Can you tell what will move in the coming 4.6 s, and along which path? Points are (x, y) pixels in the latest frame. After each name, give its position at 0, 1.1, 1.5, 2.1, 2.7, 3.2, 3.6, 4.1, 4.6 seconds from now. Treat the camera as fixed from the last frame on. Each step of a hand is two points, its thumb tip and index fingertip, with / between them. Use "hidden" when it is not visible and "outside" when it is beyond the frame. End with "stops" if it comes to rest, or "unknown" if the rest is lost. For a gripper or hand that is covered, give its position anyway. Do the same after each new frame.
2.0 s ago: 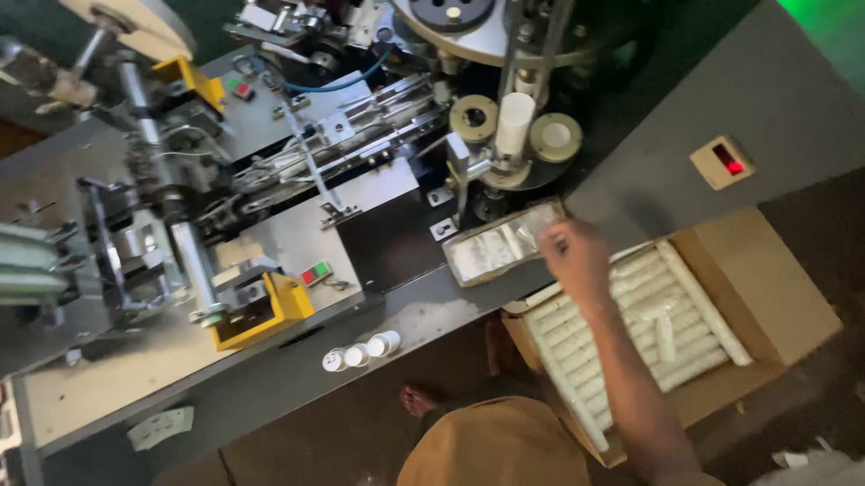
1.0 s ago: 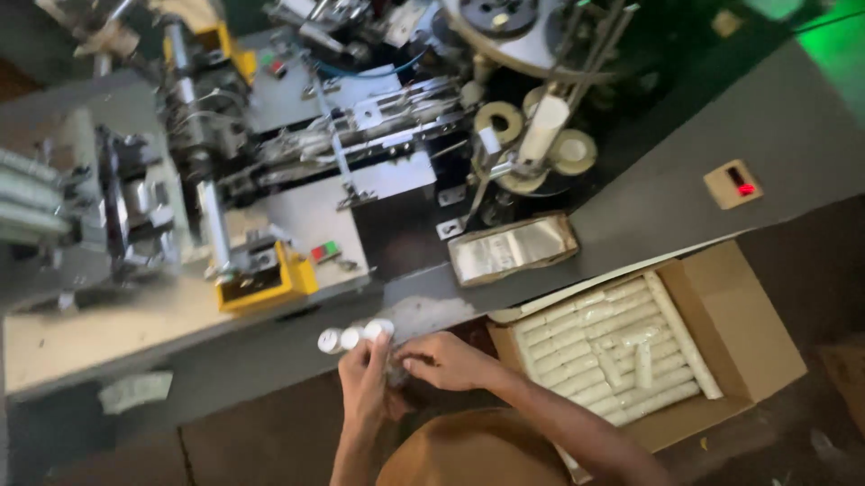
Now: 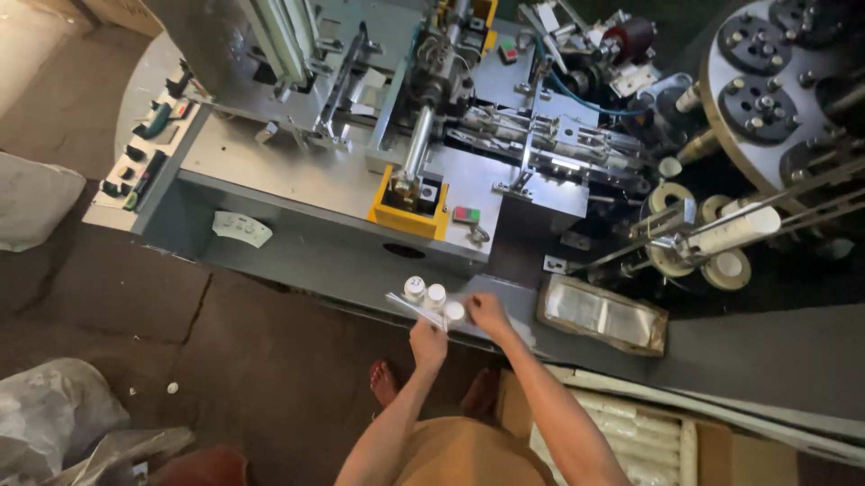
white paper cup stack: (454, 312) (603, 323) (628, 373) (707, 354) (665, 448) (578, 401) (593, 416) hidden hidden
clear plastic sleeve: (430, 312) (616, 320) (643, 377) (713, 349) (659, 448) (570, 399) (579, 425) hidden hidden
left hand: (443, 319)/(439, 316) (544, 327)/(559, 307) (560, 354)/(579, 322) (575, 348)/(624, 332) (599, 394)/(626, 405) (561, 302)/(557, 298) (572, 399)/(570, 384) (519, 365)/(518, 352) (543, 326)/(531, 289)
right hand: (466, 300)/(467, 309) (558, 323)/(557, 311) (590, 326)/(601, 309) (616, 335)/(616, 329) (583, 364)/(598, 333) (557, 382)/(573, 379) (558, 391)/(569, 372) (579, 306)/(586, 299) (570, 311)/(573, 309)

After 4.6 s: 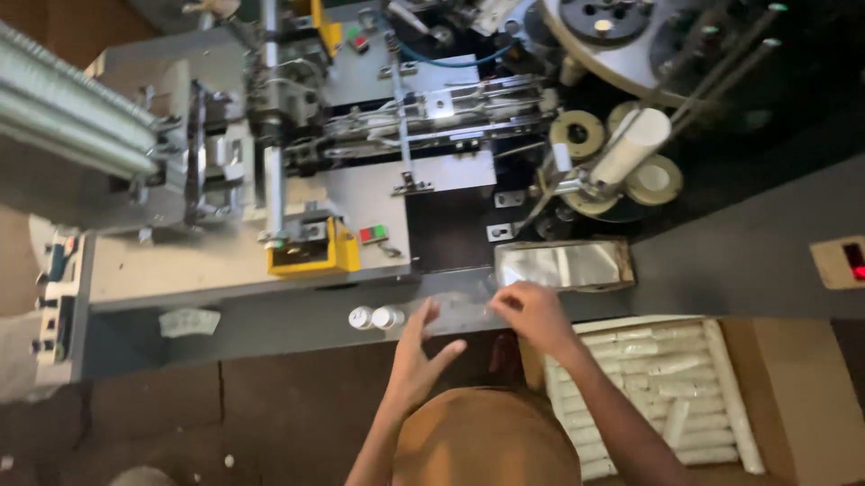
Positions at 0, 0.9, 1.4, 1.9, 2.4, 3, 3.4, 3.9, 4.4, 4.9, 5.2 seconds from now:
white paper cup stack: (388, 317) (388, 317) (388, 317) (416, 332) (423, 325) (497, 369) hidden hidden hidden hidden hidden
clear plastic sleeve: (464, 308) (400, 387) (394, 329) (420, 339) (427, 340) (497, 369) hidden hidden hidden hidden hidden
tall white paper cup stack: (631, 149) (631, 149) (631, 149) (631, 149) (631, 149) (631, 149) (631, 149) outside (357, 375) (419, 344) (400, 345)
left hand: (456, 342)/(435, 307) (400, 344)/(390, 350) (378, 330)/(381, 325) (401, 333)/(400, 334) (394, 316)/(408, 320) (467, 339)/(464, 341) (450, 359)/(452, 350) (430, 373)/(433, 363) (308, 356)/(292, 320) (409, 387)/(400, 349) (395, 381)/(375, 339)
right hand: (493, 305)/(498, 300) (417, 377)/(411, 372) (401, 309)/(394, 311) (423, 322)/(422, 317) (420, 331)/(418, 313) (463, 356)/(471, 335) (589, 273)/(586, 264) (665, 93)/(727, 29) (417, 390)/(414, 355) (430, 341)/(430, 309) (389, 380)/(388, 347)

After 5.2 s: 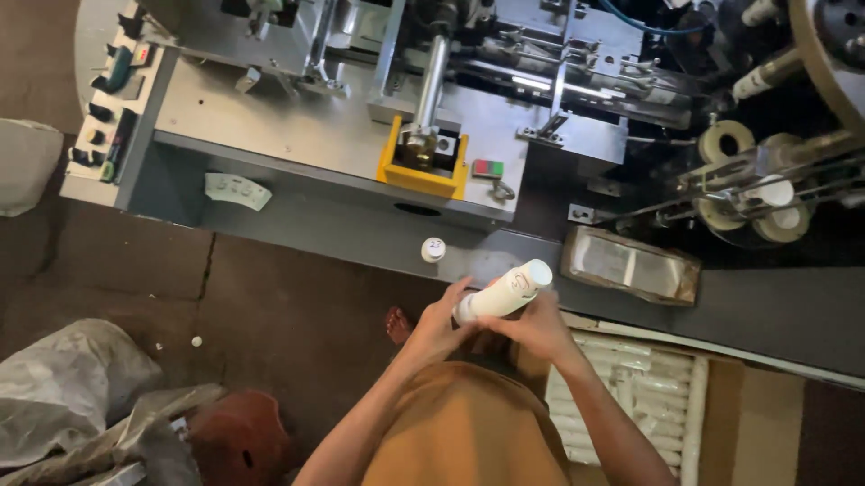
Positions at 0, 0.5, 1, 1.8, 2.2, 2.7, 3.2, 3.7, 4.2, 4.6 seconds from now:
tall white paper cup stack: (504, 293) (459, 254) (457, 253) (458, 255) (457, 254) (466, 256) stops
short white paper cup stack: hidden (417, 306) (449, 303) hidden hidden (491, 264) stops
left hand: (477, 325)/(468, 278) (416, 320)/(412, 291) (441, 314)/(437, 285) (437, 262)/(426, 234) (434, 259)/(426, 237) (305, 267)/(293, 261) (217, 210)/(220, 183) (216, 212)/(217, 184) (215, 204)/(222, 177) (223, 219)/(236, 190)
right hand: (483, 323)/(489, 291) (447, 266)/(462, 246) (450, 302)/(456, 288) (451, 267)/(459, 239) (452, 272)/(455, 239) (412, 288)/(418, 279) (251, 197)/(267, 184) (267, 220)/(281, 214) (257, 221)/(255, 196) (257, 206)/(263, 189)

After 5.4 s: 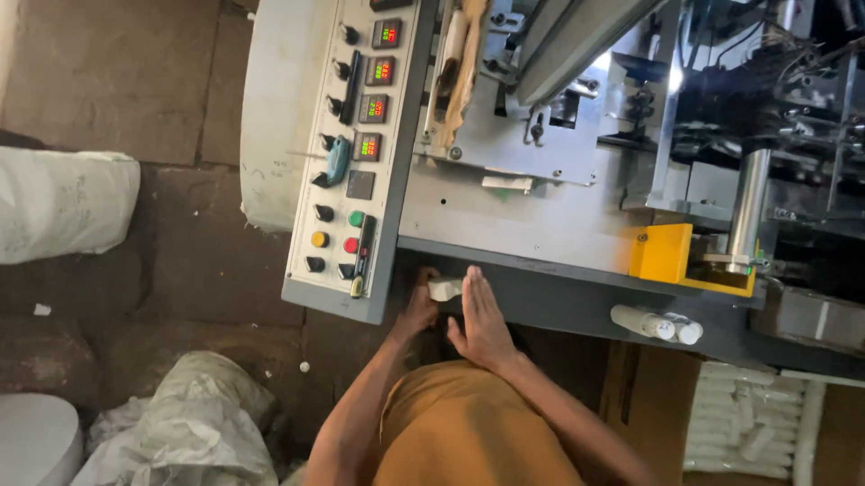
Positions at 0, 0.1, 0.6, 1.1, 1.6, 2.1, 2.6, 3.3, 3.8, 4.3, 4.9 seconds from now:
bundle of curved paper cup blanks: (446, 288) (438, 289) (455, 295) (555, 343) outside outside outside outside outside outside outside
left hand: (436, 302)/(437, 275) (437, 300)/(439, 274) (439, 306)/(442, 283) (536, 322)/(567, 306) outside outside outside outside outside outside (779, 119)/outside
right hand: (448, 321)/(457, 279) (449, 322)/(455, 279) (495, 332)/(515, 297) (556, 333)/(580, 325) outside outside outside (730, 2)/outside outside outside (775, 161)/(843, 152)

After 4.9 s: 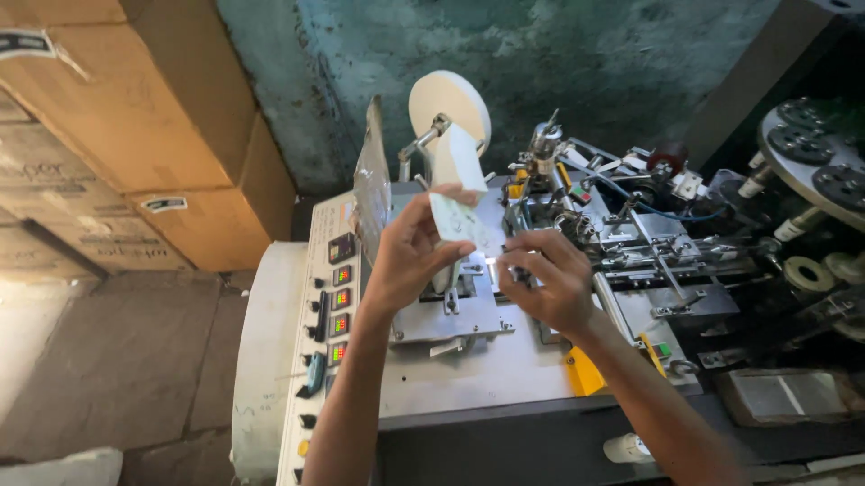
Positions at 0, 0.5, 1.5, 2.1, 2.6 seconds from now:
single printed paper cup blank: (464, 225) (461, 235) (467, 159) stops
left hand: (472, 250)/(460, 190) (467, 251)/(461, 210) (475, 200)/(447, 160) (480, 194)/(459, 157) (474, 209)/(446, 160)
right hand: (496, 266)/(507, 254) (487, 273)/(494, 255) (498, 173)/(500, 175) (483, 125)/(477, 117) (505, 124)/(494, 119)

